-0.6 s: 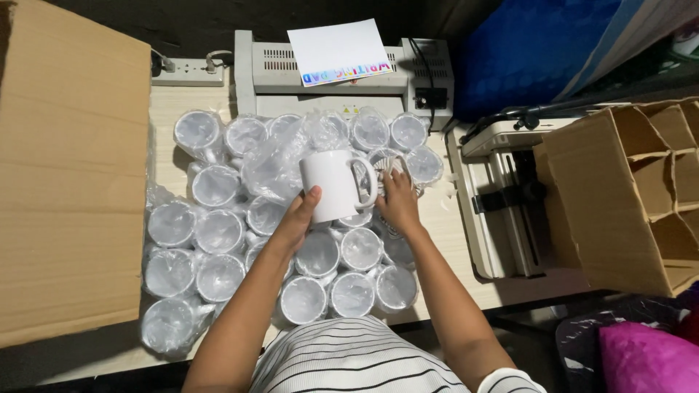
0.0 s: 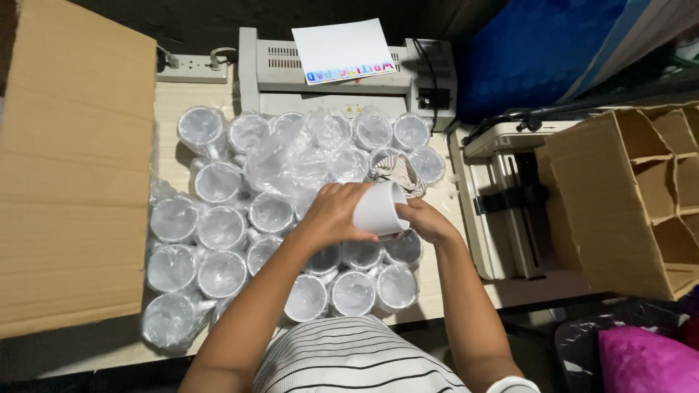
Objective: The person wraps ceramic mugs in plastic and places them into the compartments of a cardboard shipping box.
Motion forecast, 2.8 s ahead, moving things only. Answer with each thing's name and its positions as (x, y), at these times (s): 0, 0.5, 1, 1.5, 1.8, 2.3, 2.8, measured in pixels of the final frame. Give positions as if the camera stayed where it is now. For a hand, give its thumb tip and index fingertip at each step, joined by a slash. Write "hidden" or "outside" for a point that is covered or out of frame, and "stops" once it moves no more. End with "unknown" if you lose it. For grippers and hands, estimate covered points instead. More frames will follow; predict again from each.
white ceramic mug: (379, 209) (405, 190) (410, 180) (394, 202) (372, 223) (366, 211) (371, 194)
clear plastic bag: (293, 159) (293, 159) (297, 161) (300, 160) (318, 142) (320, 144) (357, 136)
left hand: (373, 242)/(369, 183) (357, 150)/(352, 118) (346, 162)/(337, 162) (350, 172)/(355, 167) (351, 179)/(358, 178) (349, 199)/(350, 192) (350, 210)/(322, 184)
right hand: (395, 203)/(385, 213) (408, 192)/(399, 185) (407, 185)/(402, 178) (390, 193)/(389, 179) (373, 206)/(367, 194) (373, 201)/(374, 185) (388, 191)/(387, 183)

